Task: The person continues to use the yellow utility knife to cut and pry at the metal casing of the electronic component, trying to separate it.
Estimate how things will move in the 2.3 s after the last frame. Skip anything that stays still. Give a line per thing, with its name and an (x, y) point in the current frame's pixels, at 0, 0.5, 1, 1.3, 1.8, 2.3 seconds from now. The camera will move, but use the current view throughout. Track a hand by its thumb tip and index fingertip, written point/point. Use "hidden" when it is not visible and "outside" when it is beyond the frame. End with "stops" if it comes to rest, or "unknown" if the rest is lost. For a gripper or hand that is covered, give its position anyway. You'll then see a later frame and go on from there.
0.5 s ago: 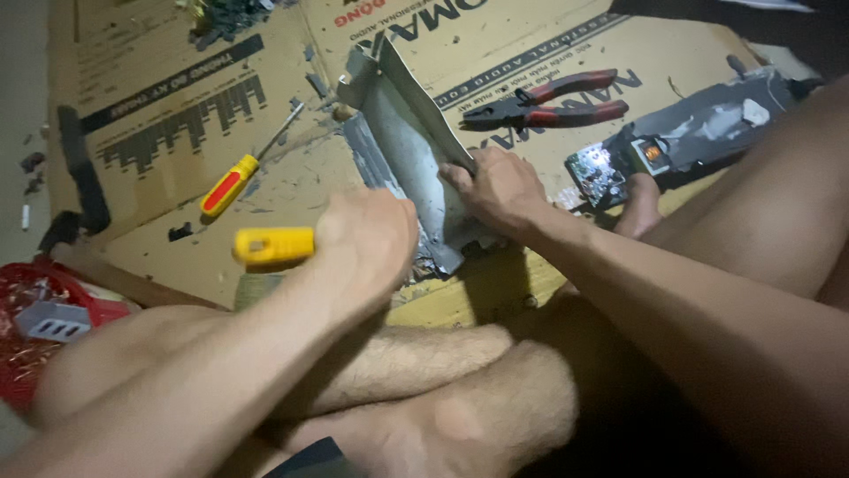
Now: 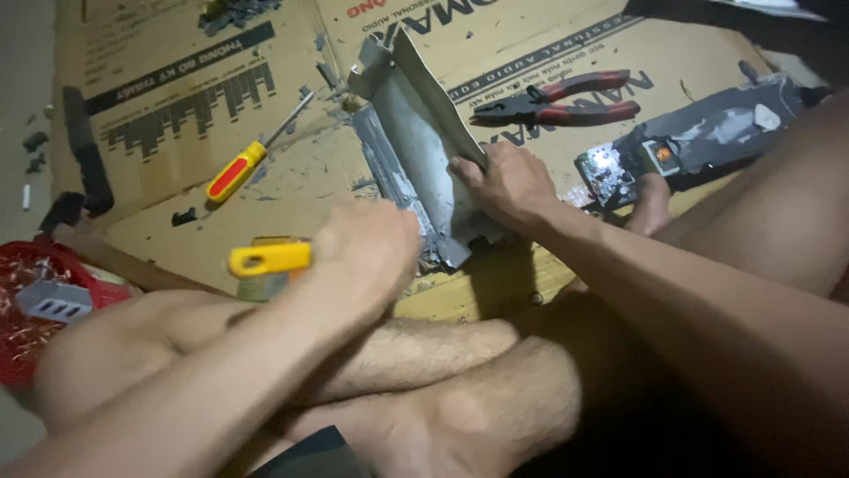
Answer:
yellow utility knife: (277, 258) (224, 277) (207, 310) (217, 320) (218, 308) (239, 223)
bent grey metal casing: (415, 151) (420, 139) (448, 169) (445, 176) (429, 165) (458, 172)
left hand: (396, 248)/(395, 251) (377, 206)/(361, 229) (338, 200)/(329, 225) (355, 221)/(341, 242) (351, 226)/(345, 236) (329, 267)/(331, 256)
right hand: (458, 162)/(479, 188) (457, 150)/(465, 177) (360, 249)/(392, 261) (489, 206)/(468, 186) (469, 186)/(474, 189) (532, 180)/(568, 170)

